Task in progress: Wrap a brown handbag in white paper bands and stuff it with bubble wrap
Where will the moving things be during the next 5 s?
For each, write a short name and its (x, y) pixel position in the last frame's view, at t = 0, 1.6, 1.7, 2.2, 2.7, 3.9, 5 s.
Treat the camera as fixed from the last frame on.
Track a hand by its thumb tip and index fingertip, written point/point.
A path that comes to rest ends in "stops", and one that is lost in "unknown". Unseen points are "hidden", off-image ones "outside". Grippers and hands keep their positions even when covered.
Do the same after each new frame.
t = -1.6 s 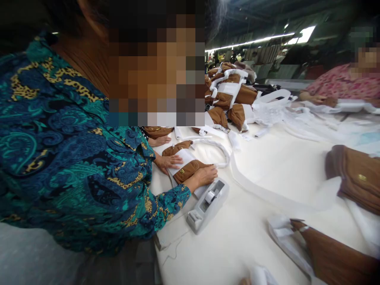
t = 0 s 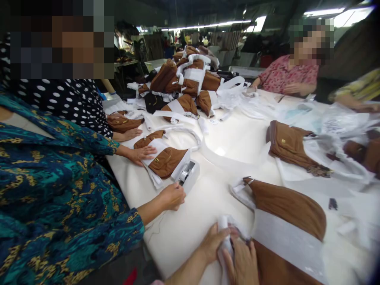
brown handbag with white paper band and wrapped strap: (285, 236) (273, 262) (274, 268) outside outside outside hidden
left hand: (230, 230)/(234, 227) (191, 202)/(188, 188) (208, 215)/(202, 197) outside outside (252, 241)/(253, 235) unknown
right hand: (228, 252)/(232, 238) (260, 197)/(263, 196) (265, 202)/(270, 205) (328, 264)/(316, 262) outside outside unknown

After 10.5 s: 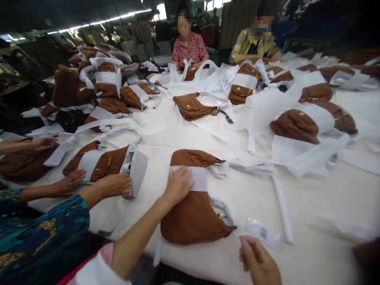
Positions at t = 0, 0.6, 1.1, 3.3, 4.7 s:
brown handbag with white paper band and wrapped strap: (190, 194) (181, 192) (164, 197) (169, 171) (158, 181)
left hand: (193, 185)/(193, 172) (189, 228)/(197, 212) (192, 228)/(197, 217) unknown

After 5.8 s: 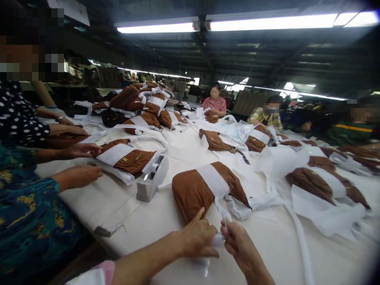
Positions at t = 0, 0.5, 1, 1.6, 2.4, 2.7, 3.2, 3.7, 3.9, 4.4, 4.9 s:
brown handbag with white paper band and wrapped strap: (208, 188) (224, 259) (274, 252) (276, 240) (253, 219) (252, 218) (252, 219) (256, 218) (257, 218) (262, 217) (266, 218)
small piece of white wrapping paper: hidden hidden hidden hidden (215, 223) (221, 230) (221, 227) (230, 228) (230, 229) (236, 234) (239, 236)
left hand: (218, 265)/(216, 240) (215, 217)/(208, 211) (210, 231)/(218, 225) outside/(194, 279) (215, 243)/(217, 230) (217, 243)/(218, 234) (218, 237)/(216, 217) (220, 232)/(223, 227) (221, 236)/(223, 236) (224, 247)/(228, 248) (233, 247)/(230, 244)
right hand: (228, 219)/(224, 226) (287, 253)/(296, 266) (241, 209)/(231, 203) (250, 263)/(234, 258) (240, 249)/(231, 230) (223, 229)/(224, 227) (221, 234)/(222, 225) (224, 233)/(229, 225) (226, 236)/(229, 226) (233, 245)/(235, 232) (236, 246)/(236, 236)

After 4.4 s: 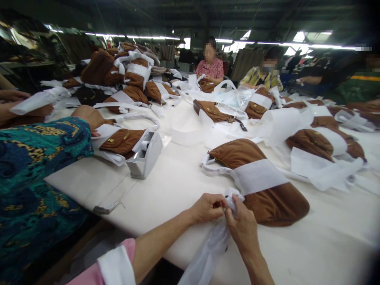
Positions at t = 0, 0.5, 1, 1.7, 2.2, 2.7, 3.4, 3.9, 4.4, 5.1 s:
brown handbag with white paper band and wrapped strap: (260, 180) (263, 181) (264, 181) (262, 181) (261, 180) (258, 182) (250, 179) (233, 185) (235, 185) (242, 179)
small piece of white wrapping paper: (233, 199) (236, 200) (234, 200) (226, 199) (238, 201) (307, 234) hidden hidden hidden (303, 233)
left hand: (221, 210)/(225, 211) (230, 210)/(227, 207) (225, 205)/(224, 206) (217, 197)/(220, 197) (218, 206)/(221, 201) (227, 195)/(229, 204) (212, 181)/(222, 179) (207, 174)/(206, 167) (218, 174)/(222, 171) (219, 183)/(232, 184)
right hand: (230, 208)/(231, 196) (232, 209)/(233, 200) (231, 206)/(232, 202) (224, 208)/(220, 203) (243, 204)/(242, 198) (321, 233)/(340, 223) (233, 165)/(230, 156) (218, 173)/(207, 166) (224, 161)/(219, 162) (236, 197)/(237, 196)

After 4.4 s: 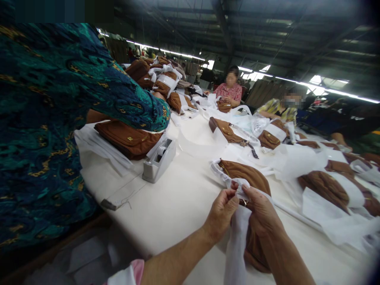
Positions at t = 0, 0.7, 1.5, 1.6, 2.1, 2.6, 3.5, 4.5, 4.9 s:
brown handbag with white paper band and wrapped strap: (252, 214) (258, 209) (253, 211) (247, 212) (239, 216) (239, 216) (246, 218) (238, 217) (237, 222)
small piece of white wrapping paper: hidden outside outside outside outside outside outside (308, 260) (241, 216)
left hand: (238, 198)/(239, 196) (236, 208)/(246, 212) (235, 207)/(234, 203) (225, 198)/(224, 196) (217, 201)/(218, 201) (216, 202)/(214, 204) (215, 200)/(213, 201) (215, 202)/(212, 201) (213, 203)/(210, 204)
right hand: (244, 186)/(237, 186) (252, 227)/(249, 225) (234, 216)/(231, 213) (224, 211)/(219, 211) (221, 178)/(220, 186) (227, 185)/(218, 188) (221, 203)/(216, 198) (328, 265)/(329, 258) (250, 226)/(242, 215)

